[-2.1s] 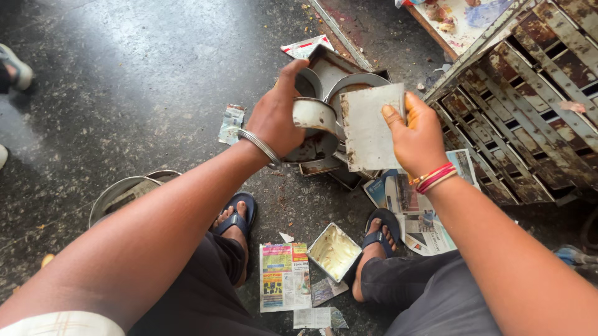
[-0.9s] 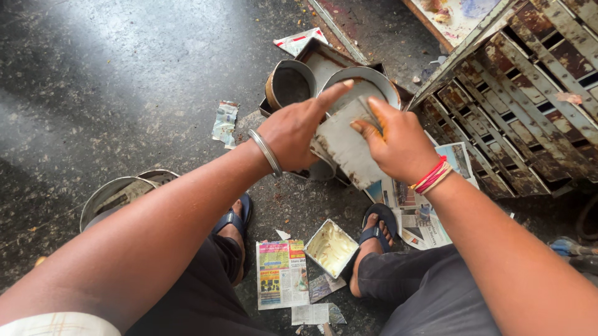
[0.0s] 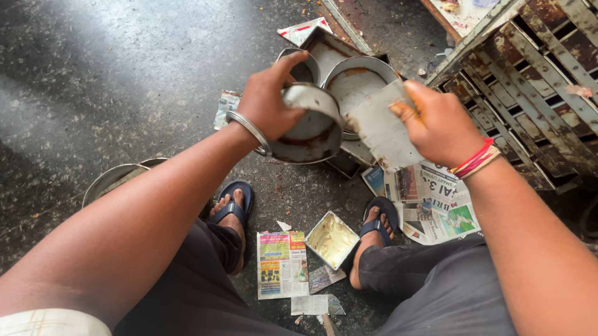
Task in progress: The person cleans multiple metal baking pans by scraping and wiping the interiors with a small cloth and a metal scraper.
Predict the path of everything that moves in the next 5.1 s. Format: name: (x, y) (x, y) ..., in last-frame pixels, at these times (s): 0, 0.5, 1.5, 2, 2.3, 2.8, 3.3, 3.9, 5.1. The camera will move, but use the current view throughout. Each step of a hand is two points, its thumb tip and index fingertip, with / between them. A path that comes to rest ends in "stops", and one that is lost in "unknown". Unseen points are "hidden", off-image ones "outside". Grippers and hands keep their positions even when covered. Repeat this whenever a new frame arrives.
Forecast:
round metal baking pan: (306, 126) (321, 121) (320, 107) (330, 133) (340, 116) (344, 140) (356, 121) (348, 122) (345, 120)
flat metal scraper: (388, 126) (413, 104) (400, 113) (383, 131) (364, 129) (347, 131) (360, 122) (364, 119) (352, 111)
left hand: (303, 107)/(305, 51) (304, 88)/(316, 76) (303, 74)/(298, 68) (324, 114)/(307, 96) (336, 129)/(309, 82) (330, 139)/(346, 94) (338, 125)/(343, 76) (332, 125)/(340, 77) (321, 124)/(346, 69)
right hand: (393, 105)/(404, 101) (428, 75)/(419, 78) (398, 102)/(408, 86) (388, 118)/(384, 102) (373, 118)/(383, 106) (348, 125)/(359, 100) (369, 101)/(387, 96) (374, 101)/(384, 90) (363, 100)/(380, 76)

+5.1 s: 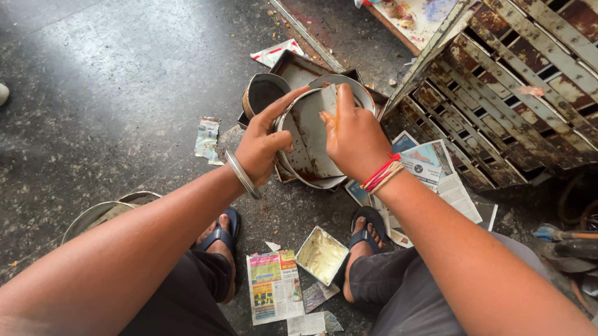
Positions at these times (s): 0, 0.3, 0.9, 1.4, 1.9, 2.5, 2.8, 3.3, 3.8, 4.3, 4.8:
round metal baking pan: (311, 138) (311, 177) (309, 152) (321, 147) (317, 140) (313, 146) (312, 146) (303, 164) (285, 151) (227, 147) (241, 161)
flat metal scraper: (318, 129) (307, 144) (326, 145) (339, 143) (341, 136) (329, 137) (330, 136) (331, 156) (338, 141) (294, 166) (291, 168)
left hand: (288, 144)/(306, 90) (287, 158)/(332, 119) (277, 156)/(313, 99) (293, 154)/(323, 97) (291, 146)/(314, 85) (292, 144)/(312, 99) (294, 134)/(310, 99) (291, 144)/(316, 110) (275, 177)/(316, 102) (253, 174)/(288, 122) (242, 180)/(270, 109)
right hand: (326, 118)/(339, 94) (307, 157)/(309, 123) (316, 130)/(327, 101) (333, 118)/(348, 104) (331, 108)/(341, 100) (323, 130)/(333, 111) (327, 120)/(339, 113) (316, 136)/(320, 116) (353, 92)/(362, 90) (306, 117)/(316, 102) (299, 132)/(303, 113)

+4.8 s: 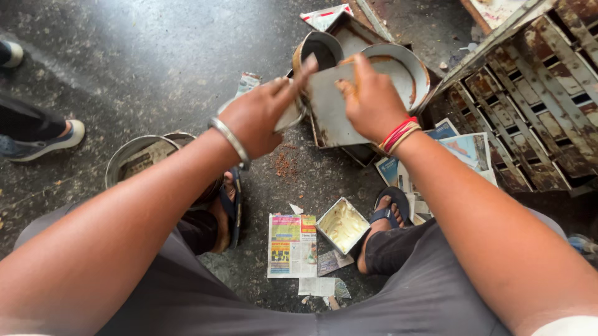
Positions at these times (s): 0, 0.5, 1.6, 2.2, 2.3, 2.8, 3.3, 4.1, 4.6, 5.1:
round metal baking pan: (276, 110) (282, 134) (299, 141) (300, 139) (300, 141) (303, 132) (325, 121) (317, 118) (321, 120) (322, 114)
flat metal scraper: (338, 105) (342, 193) (316, 168) stops
small greasy cloth: hidden hidden hidden hidden hidden (331, 183) (309, 116) (304, 114) (317, 107) (320, 125)
left hand: (273, 131)/(314, 59) (279, 115)/(283, 59) (295, 121)/(307, 46) (300, 119)/(319, 47) (298, 118)/(316, 45) (302, 111)/(298, 34) (313, 104)/(292, 41) (304, 100)/(275, 29) (315, 93)/(288, 26) (311, 86)/(274, 25)
right hand: (337, 91)/(345, 72) (342, 179)/(338, 168) (354, 232)/(343, 212) (350, 223)/(350, 223) (349, 219)/(347, 215) (359, 202)/(339, 192) (338, 157)/(317, 110) (342, 150)/(323, 135) (339, 126)/(332, 104) (330, 139)/(309, 120)

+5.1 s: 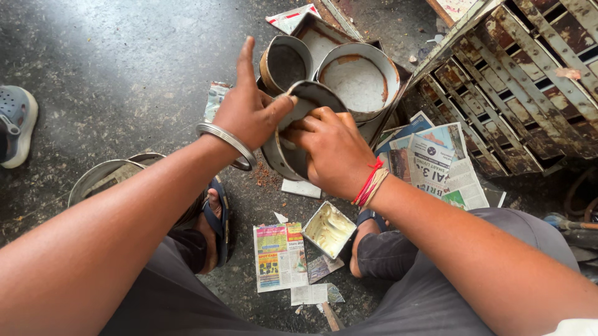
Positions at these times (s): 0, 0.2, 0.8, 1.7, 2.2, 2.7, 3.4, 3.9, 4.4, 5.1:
round metal baking pan: (301, 129) (300, 116) (305, 129) (303, 115) (307, 116) (310, 120) (320, 119) (305, 120) (324, 117) (319, 109)
small greasy cloth: (301, 142) (303, 149) (296, 124) (302, 138) (299, 134) (315, 96) (311, 116) (308, 130) (304, 128) (298, 125)
left hand: (286, 101)/(240, 40) (279, 91)/(235, 24) (286, 109)/(249, 27) (282, 98)/(239, 15) (291, 107)/(249, 16) (304, 108)/(262, 25) (300, 96)/(268, 24) (296, 101)/(272, 19) (307, 109)/(295, 25) (303, 105)/(287, 11)
right hand: (312, 156)/(288, 138) (322, 150)/(300, 145) (316, 147)/(306, 126) (333, 141)/(302, 129) (312, 141)/(298, 128) (318, 115)/(310, 101) (308, 149)/(282, 118) (328, 134)/(309, 118) (296, 183)/(281, 148) (283, 164)/(289, 131)

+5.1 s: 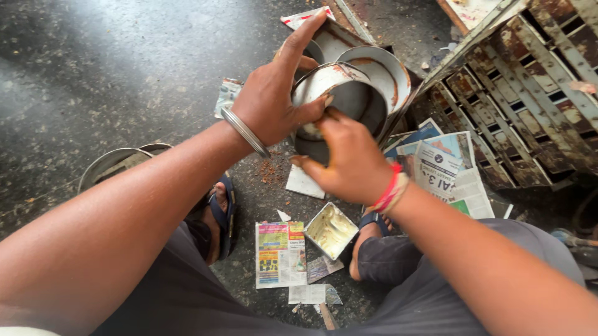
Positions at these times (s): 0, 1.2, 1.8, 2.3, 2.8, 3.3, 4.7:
round metal baking pan: (338, 110) (314, 116) (303, 126) (325, 115) (329, 95) (311, 129) (305, 148)
left hand: (322, 105)/(314, 11) (306, 106)/(297, 70) (301, 99)/(279, 75) (309, 95)/(287, 65) (317, 104)/(289, 68) (303, 102)/(291, 69) (297, 117)/(281, 86)
right hand: (298, 163)/(306, 131) (307, 179)/(288, 149) (299, 179)/(283, 160) (302, 158)/(302, 152) (315, 154)/(307, 145) (308, 189)/(288, 169) (307, 197)/(300, 186)

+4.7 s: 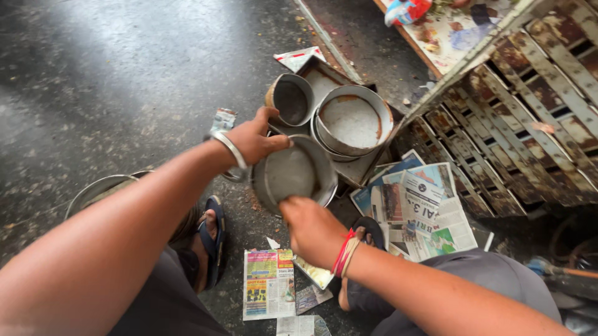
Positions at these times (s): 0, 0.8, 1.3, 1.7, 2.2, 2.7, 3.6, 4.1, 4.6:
round metal baking pan: (294, 174) (300, 180) (253, 147) (259, 121) (239, 119) (268, 125) (261, 110) (288, 144) (299, 168)
left hand: (287, 145)/(272, 115) (292, 156)/(278, 109) (247, 147)/(198, 75) (202, 125)/(199, 118) (194, 128)/(195, 116) (229, 128)/(218, 121) (238, 126)/(215, 117) (264, 151)/(234, 119) (284, 152)/(267, 146)
right hand: (296, 222)/(289, 211) (280, 225)/(281, 221) (340, 142)/(331, 197) (328, 215)/(337, 218) (327, 235)/(337, 245) (337, 251)/(329, 237) (328, 208)/(323, 192) (377, 178)/(360, 143) (372, 137)/(350, 125)

